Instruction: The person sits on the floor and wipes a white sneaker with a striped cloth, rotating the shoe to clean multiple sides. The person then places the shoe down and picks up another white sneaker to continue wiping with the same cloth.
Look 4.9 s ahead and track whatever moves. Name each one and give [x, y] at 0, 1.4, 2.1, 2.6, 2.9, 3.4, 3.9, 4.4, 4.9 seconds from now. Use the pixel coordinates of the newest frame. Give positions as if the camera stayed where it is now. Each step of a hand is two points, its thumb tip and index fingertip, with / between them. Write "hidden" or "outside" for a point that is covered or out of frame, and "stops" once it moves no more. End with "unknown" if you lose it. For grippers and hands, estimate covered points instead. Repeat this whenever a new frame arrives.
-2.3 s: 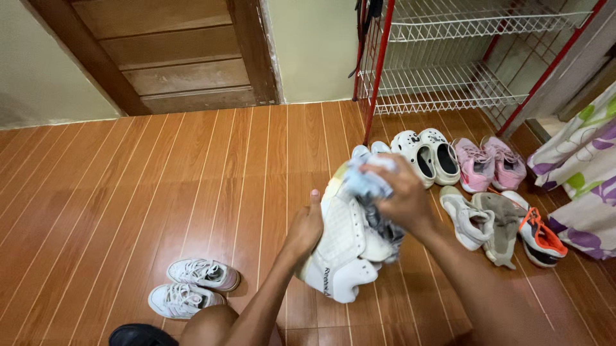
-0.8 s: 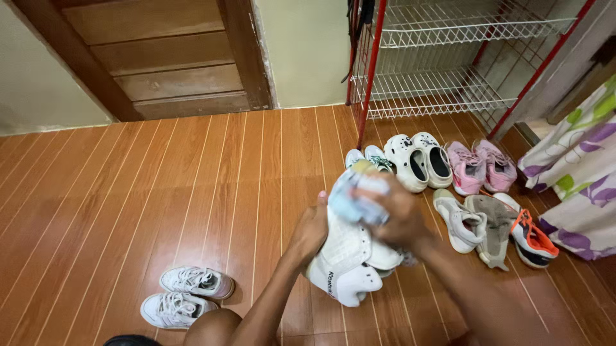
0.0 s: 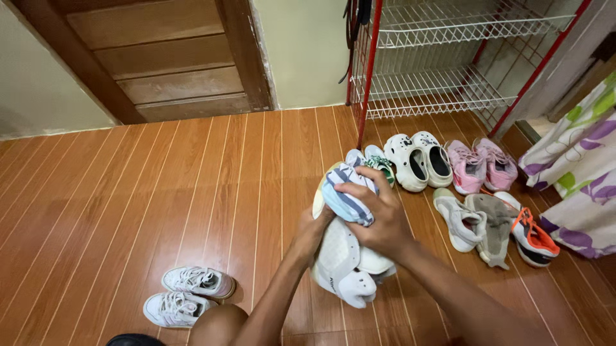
light blue striped cloth: [350, 194] [398, 200] [389, 197] [394, 198] [374, 199] [369, 199] [357, 203] [363, 193] [386, 199]
left hand: [331, 202]/[343, 203] [334, 198]/[346, 211] [341, 197]/[347, 214] [340, 195]/[346, 212] [340, 197]/[340, 215] [343, 193]/[345, 211] [330, 181]/[342, 209] [323, 181]/[333, 208] [317, 181]/[327, 210]
right hand: [346, 216]/[343, 187] [389, 189]/[392, 162] [384, 200]/[381, 168] [391, 190]/[390, 161] [372, 202]/[368, 174] [366, 210]/[364, 180] [357, 216]/[354, 188] [365, 202]/[363, 173] [382, 193]/[384, 161]

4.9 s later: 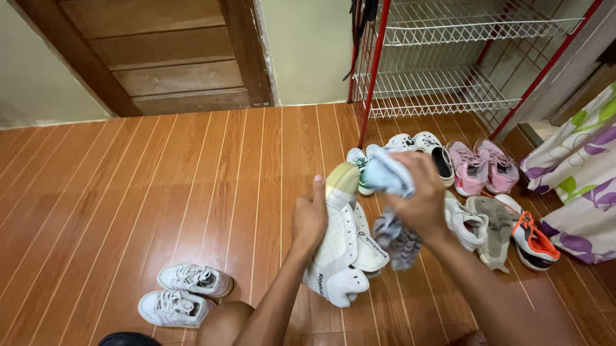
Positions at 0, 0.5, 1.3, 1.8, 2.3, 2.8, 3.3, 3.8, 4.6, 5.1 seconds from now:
white Reebok high-top sneaker: [340, 235] [352, 233] [345, 229] [353, 239] [342, 240] [346, 247] [322, 215] [321, 219] [332, 185] [333, 184]
light blue striped cloth: [391, 197] [401, 196] [387, 198] [387, 202] [386, 207] [380, 203] [391, 252] [381, 257] [382, 242] [375, 251]
left hand: [321, 178]/[330, 207] [328, 181]/[334, 210] [311, 172]/[345, 174] [331, 185]/[346, 188] [335, 193]/[333, 179] [331, 186]/[342, 179] [293, 170]/[296, 165] [298, 169]/[292, 171] [346, 233]/[353, 230] [336, 234]/[335, 231]
right hand: [387, 191]/[391, 158] [396, 186]/[400, 154] [391, 208]/[363, 175] [391, 212]/[357, 179] [383, 206]/[364, 171] [375, 198]/[368, 162] [373, 234]/[353, 209] [353, 246]/[343, 196] [360, 192]/[359, 179] [349, 204]/[348, 190]

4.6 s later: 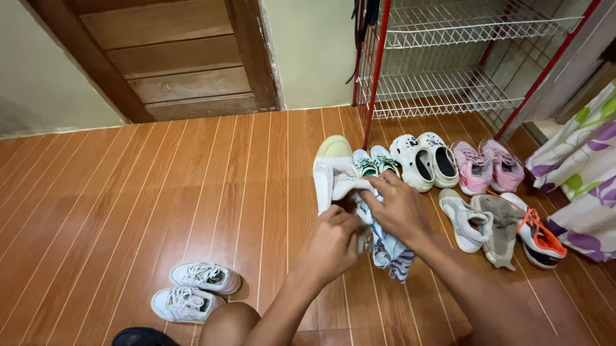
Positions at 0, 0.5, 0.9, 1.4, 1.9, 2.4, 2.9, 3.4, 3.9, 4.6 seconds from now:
white Reebok high-top sneaker: [337, 185] [338, 184] [330, 195] [315, 184] [309, 181] [330, 188] [330, 189] [334, 192] hidden hidden
light blue striped cloth: [387, 240] [381, 249] [374, 257] [364, 249] [394, 234] [401, 225] [404, 224] [398, 223] [396, 231] [368, 227]
left hand: [351, 231]/[358, 228] [342, 234]/[342, 231] [345, 226]/[342, 218] [313, 195]/[320, 186] [325, 188]/[328, 176] unknown
right hand: [364, 191]/[363, 178] [354, 203]/[353, 189] [344, 210]/[344, 198] [340, 201]/[341, 190] [372, 176]/[389, 139] [389, 167]/[394, 149] [384, 164]/[386, 151] [380, 162]/[389, 150] [364, 184]/[361, 176] [340, 213]/[338, 192]

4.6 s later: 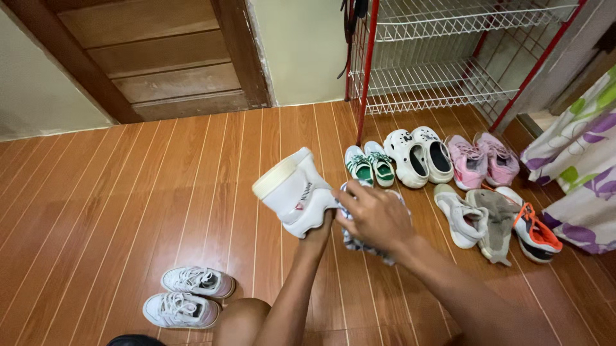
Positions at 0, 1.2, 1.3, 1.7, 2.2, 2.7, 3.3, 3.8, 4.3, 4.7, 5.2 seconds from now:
white Reebok high-top sneaker: hidden hidden hidden hidden hidden hidden hidden hidden [329, 180] [341, 174] [340, 178]
light blue striped cloth: [366, 226] [373, 232] [389, 228] [383, 186] [376, 234] [364, 228] [382, 217] [382, 206] [388, 197] [357, 227] [390, 218]
right hand: [337, 213]/[335, 191] [376, 202]/[367, 174] [388, 186]/[382, 163] [380, 169]/[386, 148] [364, 215]/[355, 173] [357, 226]/[328, 179] [372, 201]/[360, 161] [375, 189]/[377, 144] [386, 179]/[400, 150] [349, 231]/[340, 204] [398, 187]/[391, 162]

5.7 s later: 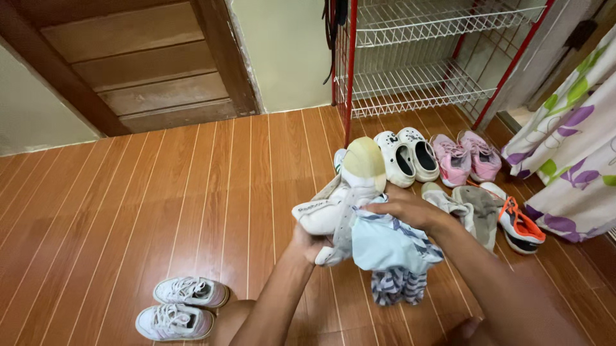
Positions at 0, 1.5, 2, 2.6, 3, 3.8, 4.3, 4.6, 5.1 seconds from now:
white Reebok high-top sneaker: [346, 197] [311, 185] [324, 181] [331, 204] [315, 201] [317, 189] [320, 201] [323, 215] [318, 211]
light blue striped cloth: [395, 250] [359, 218] [338, 217] [395, 164] [343, 194] [310, 220] [398, 148] [343, 179] [365, 164]
left hand: [320, 203]/[340, 202] [295, 200]/[303, 189] [308, 216]/[315, 199] [316, 205]/[325, 199] [310, 203]/[322, 197] [299, 206]/[311, 201] [299, 209]/[312, 203] [310, 212]/[322, 205] [301, 217]/[310, 207]
right hand: [367, 208]/[362, 184] [348, 198]/[344, 178] [333, 236]/[327, 197] [412, 134]/[411, 114] [337, 187]/[358, 162] [334, 233]/[323, 197] [390, 169]/[413, 127] [328, 211]/[350, 158] [354, 197]/[363, 155]

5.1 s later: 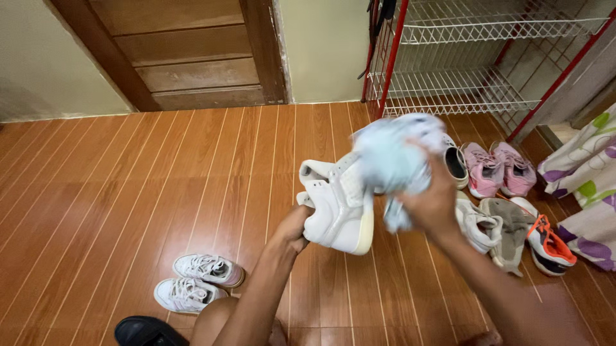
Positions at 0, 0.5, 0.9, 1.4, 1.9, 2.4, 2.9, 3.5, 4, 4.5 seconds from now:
white Reebok high-top sneaker: [340, 202] [336, 192] [321, 166] [361, 177] [367, 190] [348, 205] [352, 225] [351, 219] [355, 228] [352, 239]
light blue striped cloth: [399, 159] [410, 153] [352, 195] [422, 183] [411, 190] [414, 151] [373, 182] [401, 163] [392, 176] [358, 202]
left hand: [323, 206]/[332, 197] [311, 210]/[320, 186] [311, 192]/[318, 180] [327, 207]/[336, 179] [341, 189]/[345, 178] [345, 194]/[332, 177] [351, 204]/[343, 184] [349, 209]/[341, 193] [349, 208]/[344, 197] [343, 204]/[327, 190]
right hand: [383, 192]/[399, 149] [399, 179]/[411, 138] [375, 213]/[366, 175] [424, 175]/[412, 175] [393, 166]/[375, 167] [400, 169]/[404, 150] [383, 201]/[379, 161] [407, 180]/[407, 143] [395, 189]/[401, 153] [371, 216]/[369, 175]

